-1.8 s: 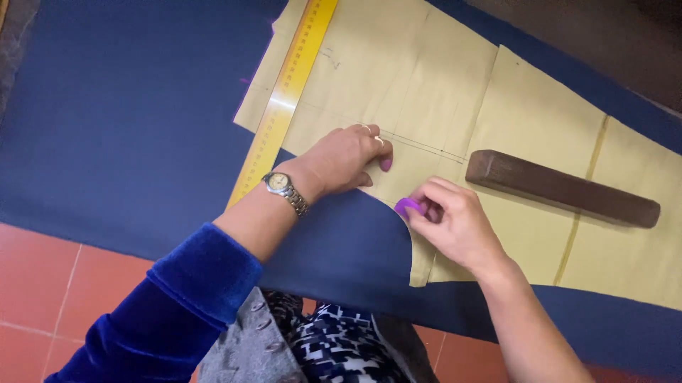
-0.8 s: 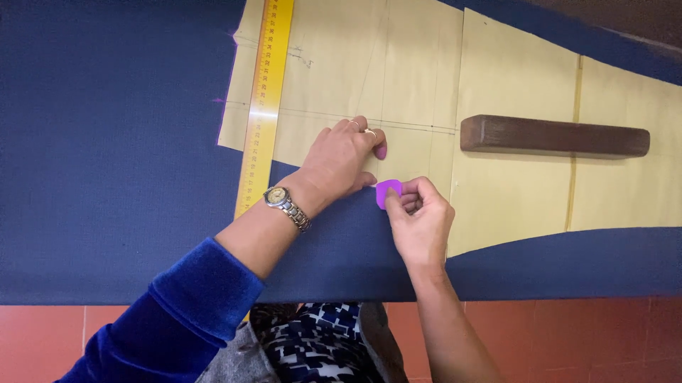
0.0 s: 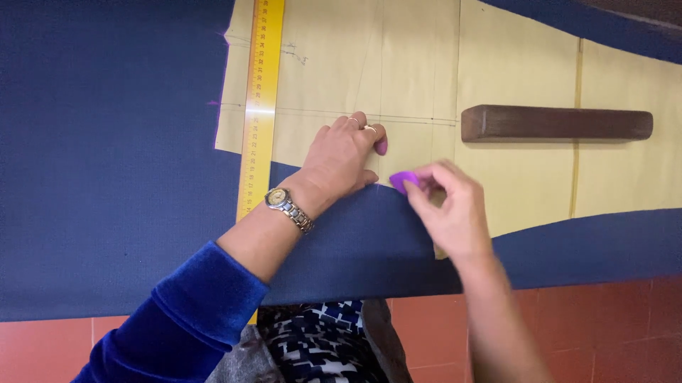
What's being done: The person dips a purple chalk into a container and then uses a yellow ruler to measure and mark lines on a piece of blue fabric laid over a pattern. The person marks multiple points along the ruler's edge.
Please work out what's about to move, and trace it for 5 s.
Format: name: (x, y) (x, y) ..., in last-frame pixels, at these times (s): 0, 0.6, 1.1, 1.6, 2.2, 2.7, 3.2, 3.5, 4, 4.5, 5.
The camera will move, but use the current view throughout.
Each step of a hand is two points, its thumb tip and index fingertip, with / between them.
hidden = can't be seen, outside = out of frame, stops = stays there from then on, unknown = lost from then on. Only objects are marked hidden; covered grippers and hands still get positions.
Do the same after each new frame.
purple tailor's chalk: (404, 181) (391, 180) (420, 186) (407, 180) (414, 186) (419, 189) (430, 196) (434, 199) (428, 194) (437, 203) (435, 203)
left hand: (373, 181)/(376, 150) (376, 176)/(377, 148) (377, 173)/(380, 146) (392, 172)/(408, 157) (393, 175)/(410, 163) (403, 181)/(410, 170) (404, 183)/(411, 169) (408, 181)/(416, 165) (414, 184)/(421, 176) (414, 189)/(421, 177) (419, 193)/(423, 176)
right hand: (404, 186)/(406, 184) (395, 184)/(393, 178) (416, 188)/(416, 186) (406, 185)/(407, 179) (413, 192)/(416, 188) (418, 194)/(419, 189) (427, 200)/(428, 195) (435, 203)/(437, 200) (427, 199)/(428, 193) (435, 206)/(436, 201) (434, 205)/(436, 201)

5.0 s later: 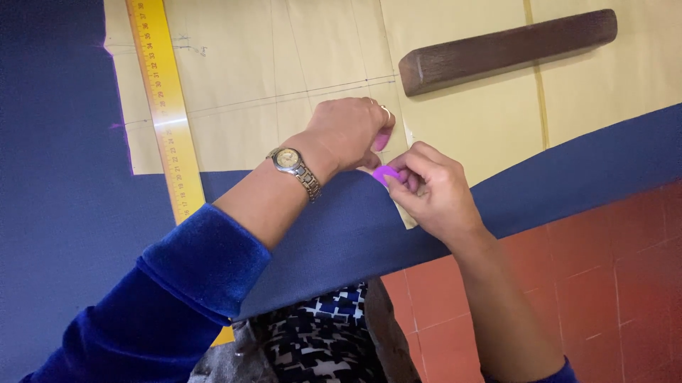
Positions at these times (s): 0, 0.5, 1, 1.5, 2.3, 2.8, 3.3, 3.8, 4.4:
purple tailor's chalk: (387, 176) (404, 187) (401, 182) (396, 181) (402, 190) (420, 203) (417, 200) (406, 197) (416, 207)
left hand: (376, 166)/(375, 148) (377, 167)/(380, 142) (387, 170)/(390, 158) (387, 171)/(391, 159) (391, 178)/(392, 158) (403, 174)/(394, 153) (397, 184)/(400, 174) (394, 187)/(401, 175) (400, 193)/(403, 177)
right hand: (386, 178)/(387, 174) (408, 189)/(411, 185) (399, 182)/(407, 182) (396, 183)/(401, 182) (400, 190)/(407, 191) (420, 204)/(423, 205) (419, 198)/(422, 200) (411, 197)/(414, 198) (414, 207)/(419, 212)

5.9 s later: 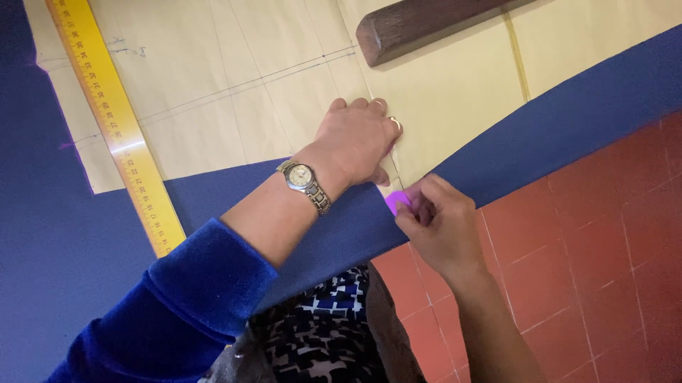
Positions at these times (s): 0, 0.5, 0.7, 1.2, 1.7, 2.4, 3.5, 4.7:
purple tailor's chalk: (397, 201) (398, 202) (397, 202) (416, 208) (414, 214) (412, 208) (425, 202) (471, 193)
left hand: (384, 183)/(386, 141) (387, 190)/(389, 137) (387, 189)/(391, 138) (388, 198)/(393, 136) (385, 203)/(391, 137) (387, 203)/(389, 136) (388, 201)/(390, 136) (389, 197)/(391, 136)
right hand: (399, 203)/(405, 207) (401, 202)/(407, 207) (399, 203)/(404, 208) (418, 211)/(421, 211) (421, 216)/(426, 203) (409, 208)/(422, 199) (421, 211)/(435, 197) (474, 196)/(473, 191)

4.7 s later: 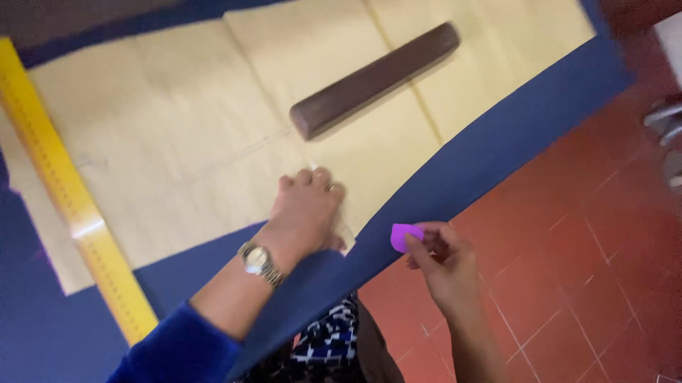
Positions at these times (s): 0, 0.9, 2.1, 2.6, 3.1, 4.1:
purple tailor's chalk: (406, 236) (508, 126) (505, 112) (499, 115) (478, 131) (489, 142)
left hand: (342, 249)/(337, 196) (446, 136)/(457, 123) (454, 134)/(483, 113) (447, 141)/(482, 114) (446, 141)/(484, 113) (316, 157)/(316, 133)
right hand: (408, 239)/(408, 234) (514, 123)/(514, 124) (511, 106)/(511, 106) (505, 110)/(506, 110) (481, 128)/(483, 125) (497, 139)/(498, 132)

